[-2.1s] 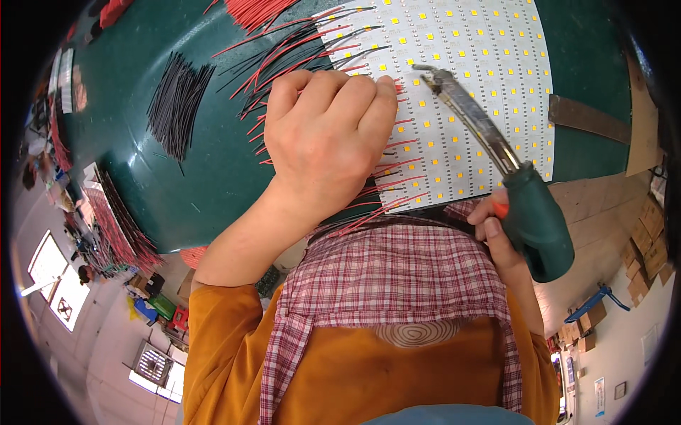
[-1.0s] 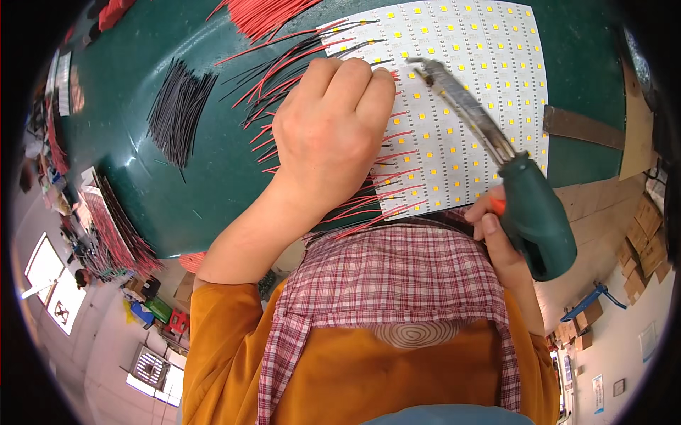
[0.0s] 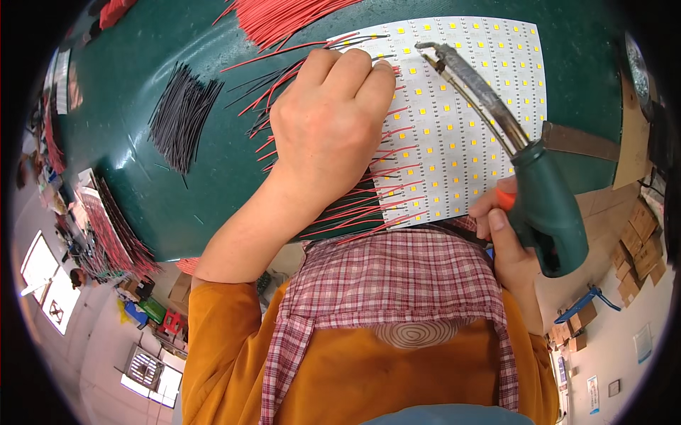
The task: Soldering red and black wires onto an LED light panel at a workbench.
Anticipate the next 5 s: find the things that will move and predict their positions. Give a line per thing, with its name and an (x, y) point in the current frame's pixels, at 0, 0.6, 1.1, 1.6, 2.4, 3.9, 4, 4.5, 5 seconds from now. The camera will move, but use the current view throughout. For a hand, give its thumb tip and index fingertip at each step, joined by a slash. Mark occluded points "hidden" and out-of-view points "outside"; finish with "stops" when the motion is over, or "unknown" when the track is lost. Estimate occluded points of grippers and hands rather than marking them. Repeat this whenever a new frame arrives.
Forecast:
green soldering gun: (537, 175) (518, 158) (538, 151) (513, 133) (535, 130) (551, 149) (553, 152) (551, 160) (549, 153)
small bunch of red wires: (396, 71) (382, 52) (383, 52) (374, 34) (380, 35) hidden hidden hidden hidden
left hand: (371, 93)/(383, 72) (355, 70)/(367, 57) (356, 73)/(367, 59) (349, 52)/(363, 38) (351, 53)/(355, 49) (378, 48)/(383, 43) (304, 16)/outside (168, 101)/(165, 90) (164, 83)/(160, 80)
right hand: (484, 213)/(486, 188) (473, 199)/(468, 191) (486, 190)/(488, 163) (475, 180)/(472, 170) (489, 175)/(492, 144) (504, 188)/(509, 159) (506, 190)/(512, 162) (505, 196)/(512, 166) (502, 189)/(510, 160)

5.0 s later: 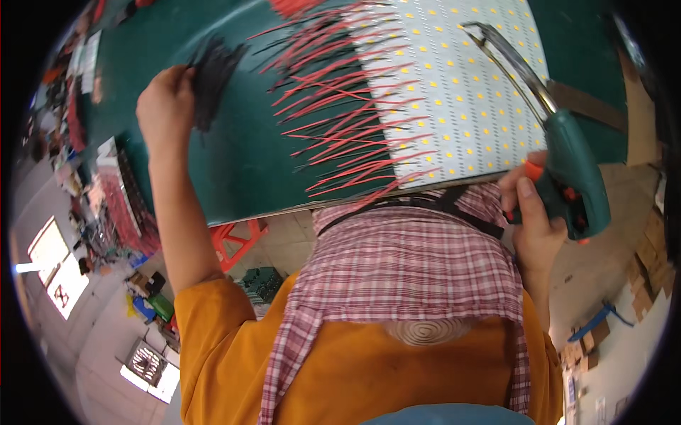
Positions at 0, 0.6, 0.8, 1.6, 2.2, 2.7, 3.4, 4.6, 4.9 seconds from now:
green soldering gun: (567, 141) (563, 144) (555, 141) (527, 208) (518, 213) (524, 210) (520, 209) (526, 204) (522, 201)
small bunch of black wires: (194, 70) (192, 77) (155, 108) (410, 131) (423, 130) (422, 130) (422, 130) (418, 121) (417, 116)
left hand: (186, 71)/(182, 68) (177, 93)/(173, 91) (192, 108)/(192, 111) (387, 141)/(397, 120) (403, 136)/(409, 128) (404, 140)/(413, 130) (401, 132)/(411, 119) (395, 124)/(409, 111) (394, 125)/(410, 111)
right hand: (521, 181)/(529, 151) (517, 181)/(525, 152) (508, 180)/(516, 151) (493, 235)/(494, 198) (487, 235)/(494, 214) (489, 232)/(489, 217) (479, 232)/(486, 214) (487, 226)/(485, 213) (486, 222)/(482, 217)

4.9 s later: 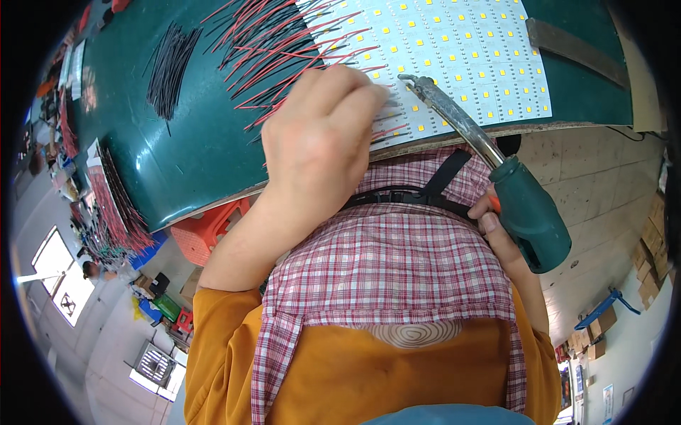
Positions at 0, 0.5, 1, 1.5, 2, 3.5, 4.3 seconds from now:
small bunch of black wires: (388, 99) (389, 95) (388, 97) (379, 81) (388, 91) (378, 78) (377, 80)
left hand: (363, 111)/(379, 94) (362, 99)/(378, 82) (360, 104)/(374, 88) (357, 95)/(371, 79) (362, 101)/(373, 78) (353, 96)/(363, 75) (352, 99)/(363, 81)

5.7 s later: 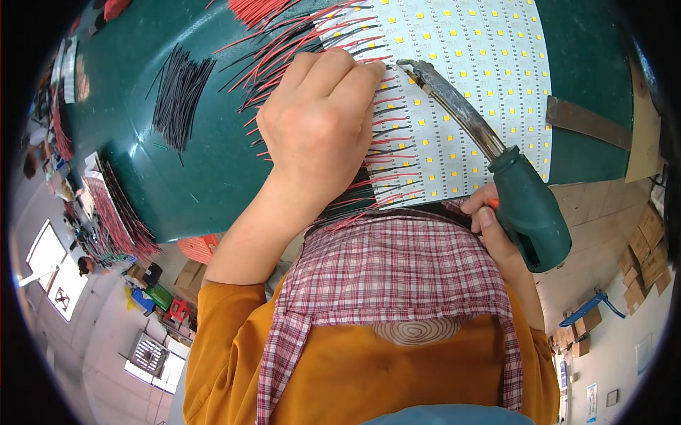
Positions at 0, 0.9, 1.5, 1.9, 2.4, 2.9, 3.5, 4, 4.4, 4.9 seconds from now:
green soldering gun: (517, 181) (523, 172) (518, 171) (520, 163) (526, 158) (540, 161) (556, 172) (556, 171) (549, 175) (513, 196)
small bunch of red wires: hidden hidden hidden hidden hidden hidden hidden hidden (150, 49) (400, 133)
left hand: (360, 81)/(376, 70) (358, 75)/(375, 64) (357, 79)/(369, 63) (355, 72)/(373, 60) (281, 30)/(288, 22) (173, 44)/(173, 32) outside outside (206, 50)/(207, 53) (379, 140)/(392, 121)
right hand: (474, 208)/(469, 202) (479, 205)/(473, 199) (472, 208)/(468, 197) (479, 201)/(473, 193) (485, 194)/(485, 166) (494, 191)/(501, 163) (507, 199)/(513, 168) (508, 197)/(514, 168) (500, 202)/(508, 172) (478, 221)/(480, 193)

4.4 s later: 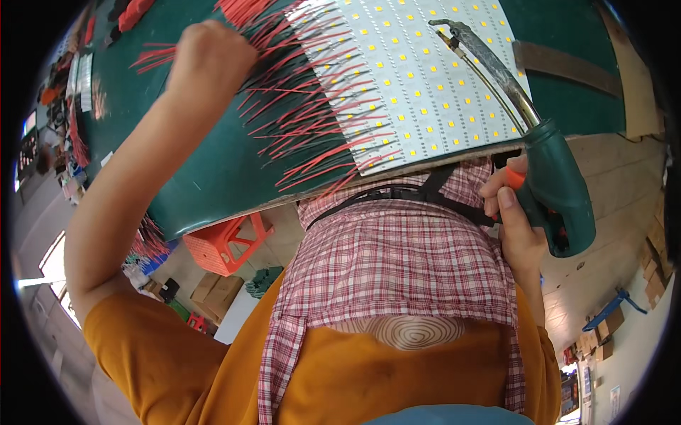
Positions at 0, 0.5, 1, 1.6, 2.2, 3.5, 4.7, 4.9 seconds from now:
green soldering gun: (551, 155) (518, 187) (517, 200) (520, 204) (525, 205) (529, 198) (524, 188) (522, 188)
small bunch of red wires: (162, 56) (387, 120) (411, 110) (416, 114) (415, 116) (410, 97) (405, 82) (406, 83)
left hand: (212, 57)/(213, 60) (368, 129)/(377, 108) (393, 115)/(402, 106) (397, 120)/(408, 110) (399, 126)/(402, 117) (387, 111)/(397, 95) (383, 100)/(395, 82) (383, 101)/(395, 81)
right hand: (501, 189)/(507, 156) (483, 216)/(483, 186) (480, 224)/(477, 215) (480, 226)/(479, 224) (485, 225)/(482, 224) (487, 219)/(484, 217) (482, 211)/(479, 208) (484, 208)/(480, 208)

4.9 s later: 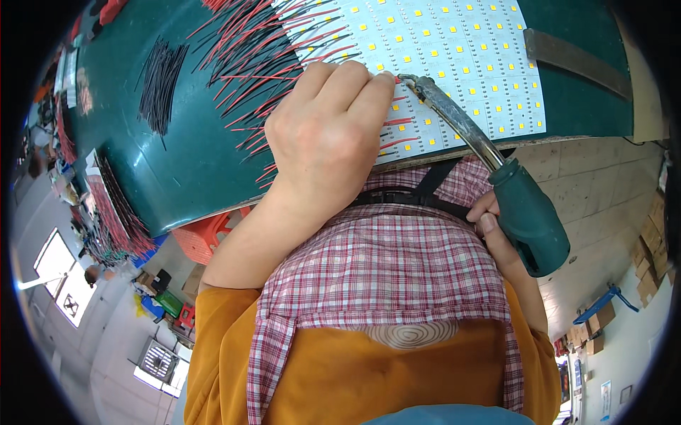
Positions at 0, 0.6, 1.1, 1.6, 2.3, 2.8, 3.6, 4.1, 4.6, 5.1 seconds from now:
green soldering gun: (517, 191) (522, 181) (525, 180) (519, 168) (525, 167) (522, 174) (533, 164) (534, 182) (550, 173) (552, 153)
small bunch of red wires: (396, 81) (389, 65) (392, 68) (384, 52) (377, 49) (384, 51) hidden hidden hidden hidden
left hand: (370, 101)/(383, 79) (360, 86)/(377, 68) (360, 82)/(382, 70) (356, 73)/(373, 56) (354, 69)/(369, 52) (358, 76)/(369, 54) (352, 54)/(363, 41) (368, 59)/(374, 54) (370, 70)/(373, 67) outside
right hand: (476, 211)/(473, 212) (474, 208)/(471, 202) (479, 209)/(475, 201) (476, 197)/(472, 195) (476, 200)/(475, 189) (477, 207)/(477, 187) (480, 202)/(476, 198) (481, 212)/(476, 208) (497, 206)/(503, 179) (500, 188)/(504, 161)

